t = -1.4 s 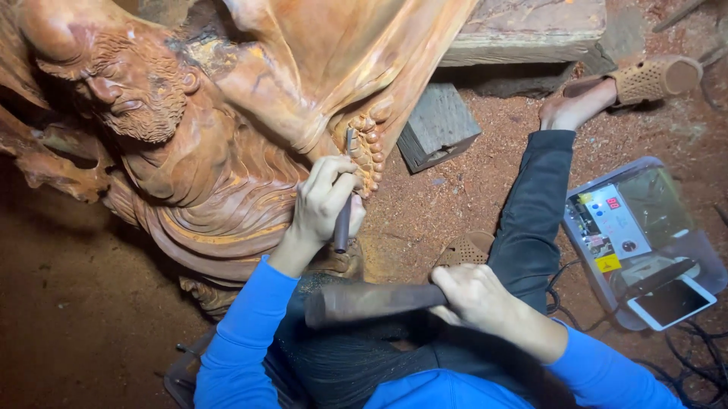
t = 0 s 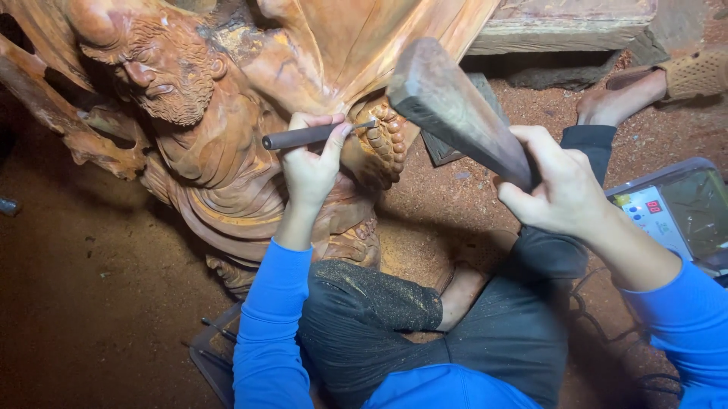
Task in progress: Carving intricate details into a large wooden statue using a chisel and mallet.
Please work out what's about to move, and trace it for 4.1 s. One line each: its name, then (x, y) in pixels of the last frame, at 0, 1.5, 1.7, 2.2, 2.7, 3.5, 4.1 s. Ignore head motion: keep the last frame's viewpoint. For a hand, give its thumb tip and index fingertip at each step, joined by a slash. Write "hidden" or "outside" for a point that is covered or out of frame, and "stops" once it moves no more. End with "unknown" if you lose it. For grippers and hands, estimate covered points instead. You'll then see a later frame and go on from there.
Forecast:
dark-handled carving chisel: (313, 134) (371, 178) (378, 178) (408, 189) (450, 240) (392, 197) (389, 191)
wooden mallet: (472, 123) (401, 289) (386, 279) (439, 258) (515, 306) (447, 310) (437, 261)
left hand: (345, 124)/(331, 122) (397, 158)/(383, 154) (402, 157)/(388, 148) (433, 167)/(412, 168) (486, 243)/(481, 240) (431, 235)/(401, 224) (426, 232)/(400, 220)
right hand: (509, 184)/(507, 133) (444, 312)/(439, 273) (434, 303)/(435, 262) (472, 272)/(475, 238) (509, 317)/(522, 289) (482, 274)/(489, 273) (471, 253)/(482, 251)

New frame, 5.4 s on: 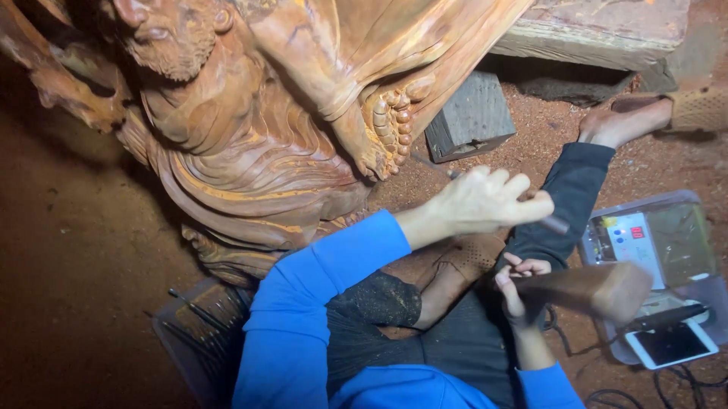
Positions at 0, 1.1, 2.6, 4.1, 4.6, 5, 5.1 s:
dark-handled carving chisel: (512, 202) (450, 157) (470, 114) (398, 121) (475, 153) (526, 173) (520, 135)
wooden mallet: (574, 290) (543, 225) (607, 133) (559, 125) (576, 220) (643, 207) (646, 151)
left hand: (533, 202)/(529, 200) (504, 177)/(475, 172) (520, 84)/(505, 109) (414, 87)/(413, 124) (498, 334)/(495, 328) (569, 192)/(552, 162) (555, 135)/(541, 126)
right hand: (498, 267)/(515, 269) (505, 213)/(513, 225) (569, 199)/(578, 171) (587, 195)/(607, 161) (541, 257)/(550, 253) (551, 228)/(563, 233) (575, 189)/(588, 184)

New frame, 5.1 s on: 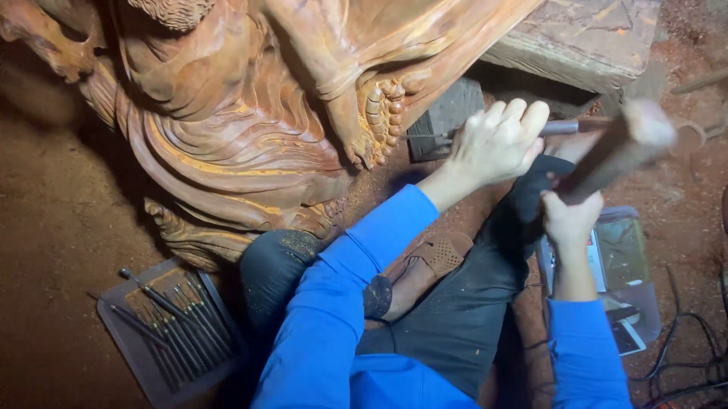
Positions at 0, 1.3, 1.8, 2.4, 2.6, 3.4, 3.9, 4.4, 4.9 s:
dark-handled carving chisel: (506, 132) (470, 95) (461, 115) (481, 119) (472, 109) (452, 105) (483, 170) (462, 124) (450, 124)
wooden mallet: (605, 161) (572, 91) (562, 127) (627, 137) (614, 144) (560, 118) (562, 148) (551, 168) (595, 182)
left hand: (537, 134)/(526, 125) (494, 85)/(488, 87) (490, 96)/(474, 109) (513, 107)/(520, 103) (525, 99)/(498, 104) (492, 86)/(475, 105) (510, 141)/(485, 150) (499, 108)/(487, 123) (486, 104)/(470, 125)
right hand: (543, 192)/(554, 188) (571, 132)/(575, 121) (565, 160)/(582, 147) (563, 167)/(568, 157) (561, 177)/(565, 167) (553, 162)/(576, 155) (537, 170)/(555, 178) (525, 197)/(529, 183) (533, 187)/(545, 179)

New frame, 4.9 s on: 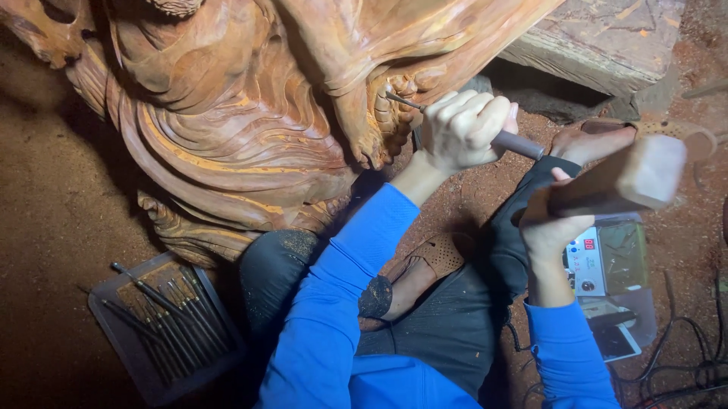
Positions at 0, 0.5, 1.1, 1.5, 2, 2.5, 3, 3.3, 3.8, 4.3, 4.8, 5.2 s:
dark-handled carving chisel: (469, 125) (438, 147) (411, 155) (402, 154) (441, 184) (424, 163) (422, 152) (411, 145) (407, 127) (382, 125) (356, 124) (333, 123)
wooden mallet: (609, 187) (536, 189) (535, 192) (514, 182) (511, 252) (487, 238) (489, 239) (544, 265) (492, 159) (462, 170) (456, 172) (515, 234)
left hand: (509, 106)/(489, 126) (471, 128)/(450, 147) (441, 131)/(427, 160) (418, 126)/(409, 159) (493, 203)/(472, 203) (468, 187)/(450, 187) (463, 161)/(445, 164) (450, 150)/(431, 155) (400, 132)/(438, 125) (411, 127)/(428, 119) (397, 136)/(416, 115) (345, 121)/(332, 117)
right hand: (544, 190)/(556, 182) (534, 196)/(556, 184) (544, 200)/(574, 168) (525, 209)/(557, 163) (483, 251)/(489, 253) (470, 247)/(484, 254) (491, 227)/(505, 233) (520, 254)/(539, 221) (482, 214)/(525, 211) (518, 206)/(541, 186) (507, 212)/(530, 192) (477, 259)/(490, 254)

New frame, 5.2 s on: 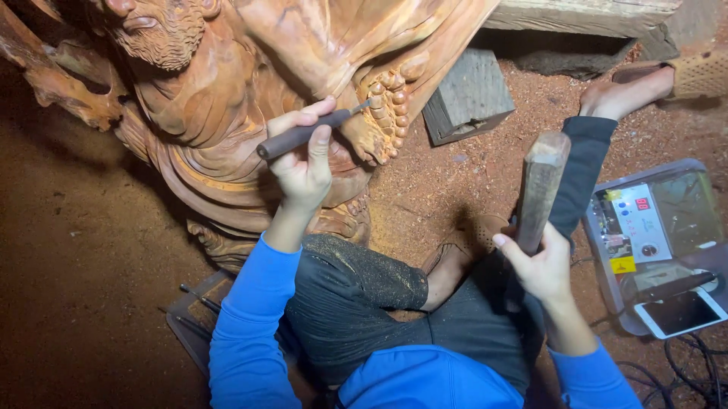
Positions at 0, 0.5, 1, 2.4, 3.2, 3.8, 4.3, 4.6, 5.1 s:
dark-handled carving chisel: (313, 130) (427, 151) (388, 140) (353, 147) (375, 145) (383, 149) (382, 146) (423, 185) (406, 169)
wooden mallet: (536, 204) (572, 197) (533, 189) (479, 194) (527, 235) (524, 225) (500, 211) (563, 232) (527, 227)
left hand: (323, 126)/(312, 124) (480, 134)/(463, 160) (420, 118)/(417, 148) (373, 129)/(376, 155) (412, 136)/(402, 158) (420, 138)/(406, 159) (426, 137)/(408, 157) (458, 197)/(446, 187) (446, 207)/(423, 202)
right hand: (498, 236)/(512, 229) (528, 218)/(553, 208) (513, 220)/(541, 220) (484, 222)/(505, 205) (488, 251)/(508, 243) (487, 231)/(506, 231) (473, 226)/(492, 234) (501, 237)/(510, 242) (517, 250)/(529, 243)

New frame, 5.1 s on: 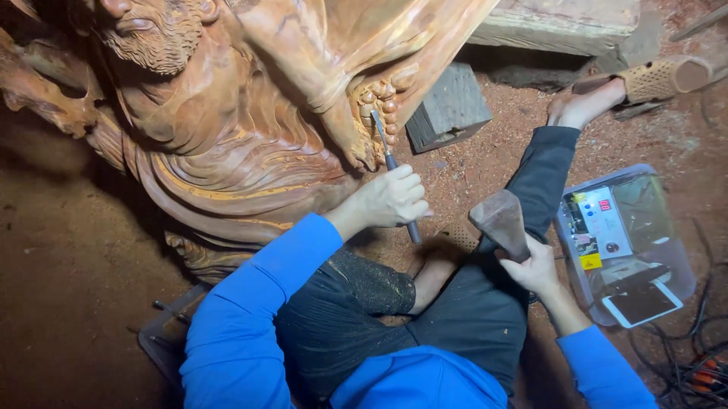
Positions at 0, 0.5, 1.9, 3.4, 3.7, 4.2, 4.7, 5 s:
dark-handled carving chisel: (395, 176) (401, 177) (408, 184) (362, 173) (358, 172) (384, 173) (406, 193) (398, 182)
wooden mallet: (505, 229) (464, 237) (492, 277) (385, 317) (389, 262) (404, 271) (447, 285) (443, 286)
left hand: (435, 212)/(412, 207) (443, 204)/(419, 203) (453, 212)/(432, 207) (382, 173)/(375, 178) (378, 174)/(372, 179) (407, 194)/(406, 199) (457, 232)/(422, 221) (448, 219)/(413, 210)
right hand: (496, 252)/(507, 245) (489, 223)/(506, 213) (483, 238)/(487, 221) (427, 292)/(432, 282) (431, 274)/(438, 269) (429, 284)/(445, 282) (466, 284)/(476, 285) (464, 282)/(470, 280)

